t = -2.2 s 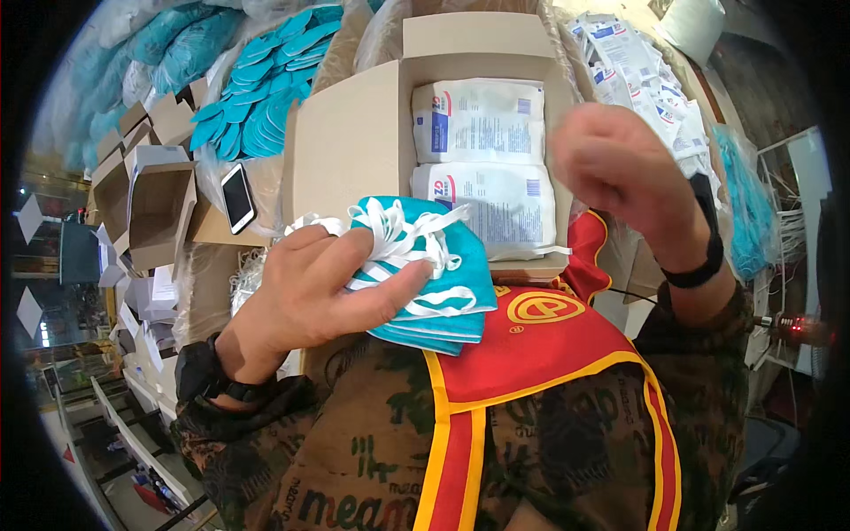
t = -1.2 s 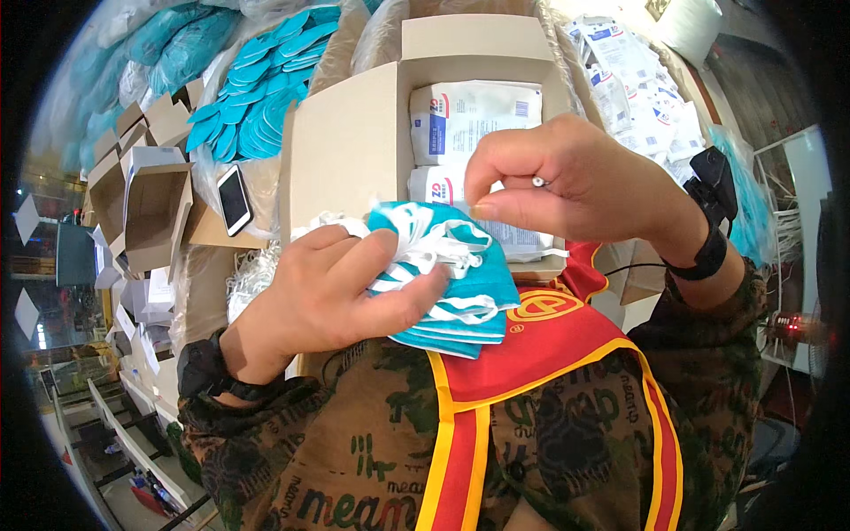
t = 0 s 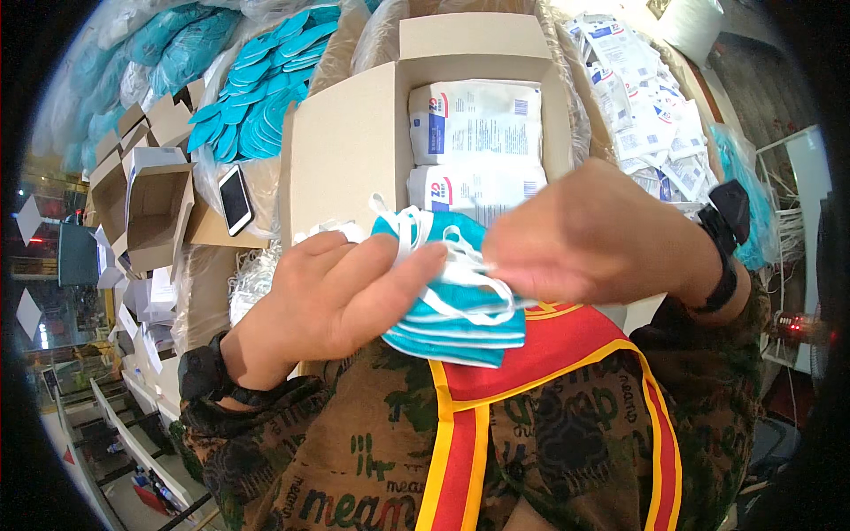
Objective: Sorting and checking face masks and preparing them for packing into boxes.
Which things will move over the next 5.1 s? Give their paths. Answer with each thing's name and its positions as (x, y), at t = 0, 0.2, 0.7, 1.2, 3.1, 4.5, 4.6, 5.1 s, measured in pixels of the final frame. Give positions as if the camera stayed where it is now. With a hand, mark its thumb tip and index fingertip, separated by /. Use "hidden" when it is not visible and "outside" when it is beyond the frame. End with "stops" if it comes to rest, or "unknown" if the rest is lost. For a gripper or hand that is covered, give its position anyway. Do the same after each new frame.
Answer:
stack of teal face masks: (445, 289) (455, 316) (441, 288) (469, 313) (448, 275) (465, 287) stops
left hand: (393, 288)/(433, 256) (392, 325)/(437, 310) (383, 304)/(422, 300) (410, 305)/(446, 305) (401, 288)/(444, 278) (408, 304)/(460, 293) (403, 305)/(459, 295) (402, 303)/(452, 287)
right hand: (510, 281)/(521, 263) (580, 341)/(587, 314) (702, 170)/(669, 201) (462, 260)/(440, 241) (482, 244)/(471, 238) (495, 209)/(475, 199) (492, 236)/(470, 229) (485, 218)/(481, 211)

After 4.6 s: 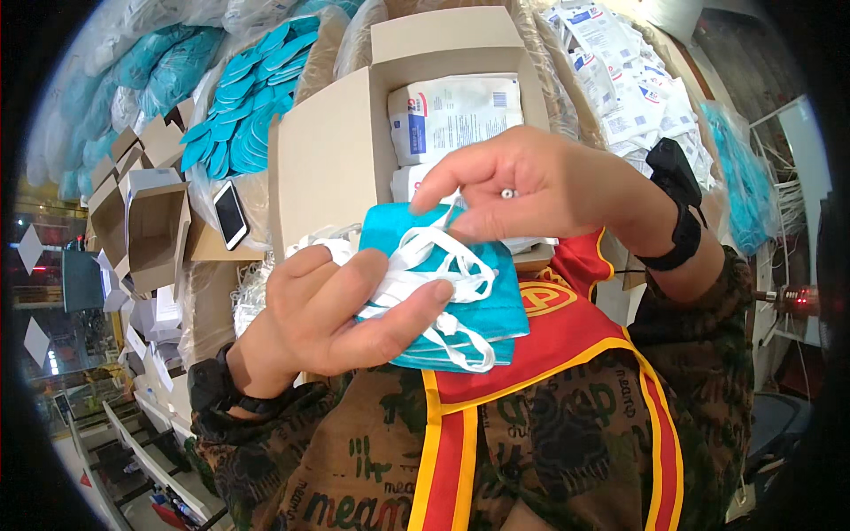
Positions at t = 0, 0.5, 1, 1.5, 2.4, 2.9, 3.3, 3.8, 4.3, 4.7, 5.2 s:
stack of teal face masks: (448, 288) (442, 285) (446, 291) (441, 291) (264, 103) (247, 113) (358, 232) (437, 361) (275, 245) (192, 158) (249, 121)
left hand: (389, 306)/(437, 292) (387, 304)/(429, 285) (388, 295)/(401, 278) (382, 289)/(391, 251) (245, 181)/(279, 112) (252, 197)/(249, 143) (307, 292)/(314, 217) (356, 367)/(387, 315) (250, 279)/(244, 245) (173, 209)/(189, 158) (214, 163)/(252, 124)
right hand: (467, 231)/(447, 226) (454, 214)/(453, 207) (472, 266)/(473, 252) (492, 242)/(482, 237) (428, 199)/(425, 268) (441, 257)/(435, 282) (491, 256)/(491, 266) (598, 346)/(603, 323) (732, 212)/(732, 225) (565, 200)/(544, 215) (383, 184)/(388, 246)

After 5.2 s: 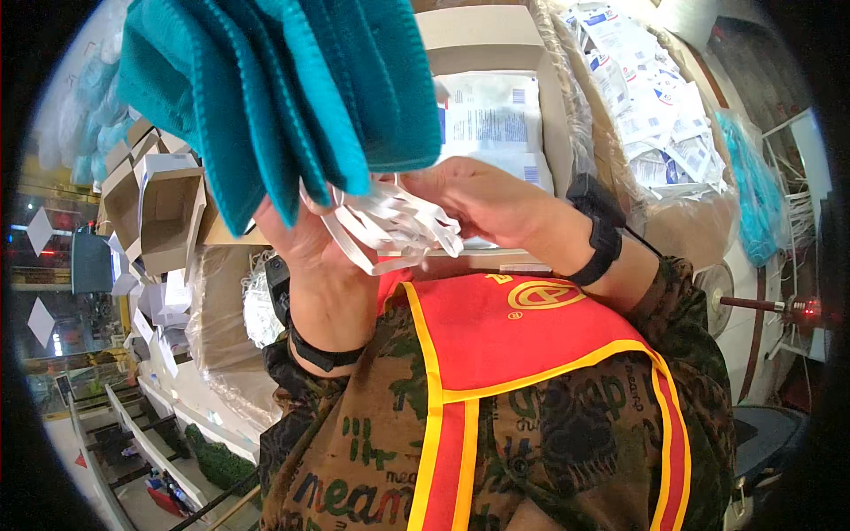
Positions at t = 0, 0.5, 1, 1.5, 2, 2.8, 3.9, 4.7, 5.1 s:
stack of teal face masks: (282, 90) (269, 86) (270, 90) (270, 99) (269, 94) (470, 330) (301, 209) (291, 122) (262, 66)
left hand: (244, 127)/(284, 93) (258, 130)/(289, 105) (264, 115)/(292, 98) (236, 137)/(273, 122) (233, 153)/(263, 160) (404, 289)/(432, 259) (272, 253)/(270, 215) (241, 168)/(288, 114) (255, 117)/(283, 95)
right hand: (405, 162)/(406, 223) (418, 223)/(419, 264) (413, 259)/(395, 264) (452, 207)/(438, 225) (453, 204)/(461, 241) (477, 225)/(488, 273) (699, 252)/(697, 266) (465, 148)/(442, 170) (430, 181)/(418, 251)

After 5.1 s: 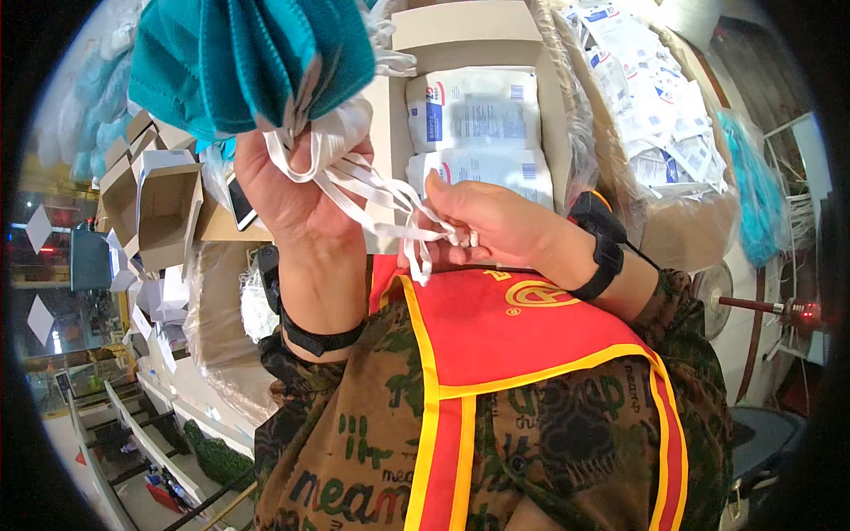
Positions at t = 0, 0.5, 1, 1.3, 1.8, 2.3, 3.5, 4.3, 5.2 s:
stack of teal face masks: (250, 64) (243, 69) (236, 74) (200, 80) (442, 280) (369, 225) (421, 170) (511, 186) (523, 107)
left hand: (244, 115)/(272, 93) (231, 110)/(263, 86) (224, 122)/(252, 92) (198, 139)/(221, 99) (386, 262)/(406, 197) (332, 216)/(331, 169) (410, 182)/(419, 156) (443, 162)/(440, 140) (461, 179)/(512, 143)
right hand: (423, 179)/(411, 250) (412, 244)/(410, 267) (426, 269)/(413, 289) (442, 260)/(444, 280) (515, 209)/(519, 222) (618, 285)/(628, 291) (693, 289)/(684, 282) (561, 203)/(556, 152) (541, 112)/(531, 57)

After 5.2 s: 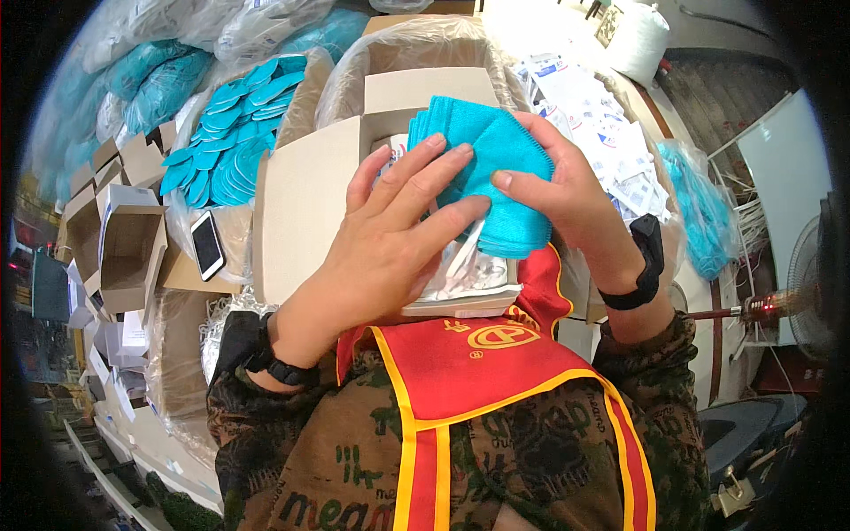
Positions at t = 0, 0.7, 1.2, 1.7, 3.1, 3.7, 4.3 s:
stack of teal face masks: (485, 173) (480, 209) (443, 209) (448, 271) (427, 231) (389, 335) (360, 198)
bunch of white elastic straps: (460, 263) (469, 275) (422, 273) (450, 298) (448, 282) (537, 381) (492, 254)
left hand: (430, 238)/(476, 205) (422, 265)/(446, 223) (391, 234)/(403, 201) (427, 295)/(429, 260) (391, 269)/(393, 239) (353, 385)/(350, 374) (331, 243)/(331, 240)
right hand: (501, 177)/(492, 126) (490, 187)/(461, 164) (484, 230)/(456, 217) (488, 323)/(486, 310) (467, 313)/(467, 298) (602, 430)/(591, 410) (484, 225)/(475, 225)

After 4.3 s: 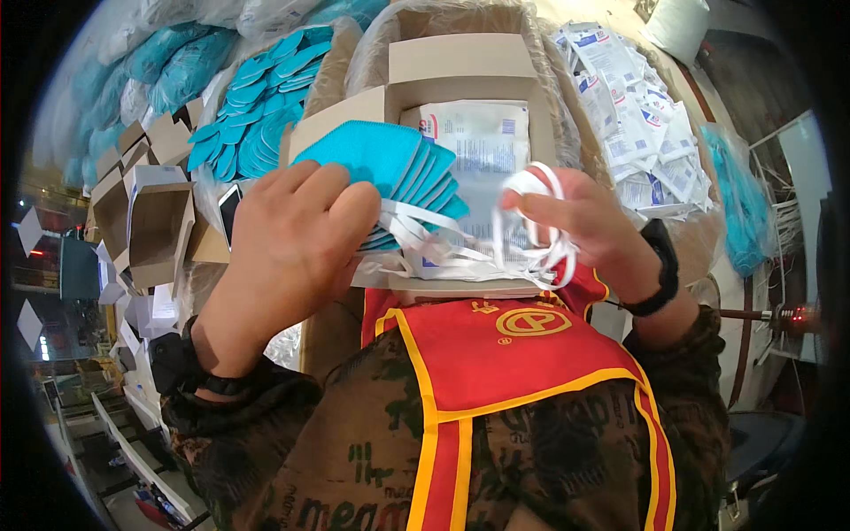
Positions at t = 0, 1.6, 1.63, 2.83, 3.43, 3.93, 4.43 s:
stack of teal face masks: (379, 175) (390, 182) (403, 182) (437, 219) (474, 320) (295, 287) (412, 172)
bunch of white elastic straps: (525, 239) (576, 207) (570, 200) (484, 285) (534, 424) (691, 376) (498, 236)
left hand: (348, 223)/(346, 221) (379, 222)/(359, 188) (393, 220)/(374, 179) (393, 231)/(405, 210) (432, 355)/(442, 329) (273, 342)/(272, 313) (369, 219)/(371, 205)
right hand: (517, 207)/(508, 205) (568, 247)/(547, 212) (556, 239)/(533, 202) (485, 324)/(472, 307) (538, 483)/(526, 440) (691, 427)/(674, 383) (492, 214)/(473, 197)

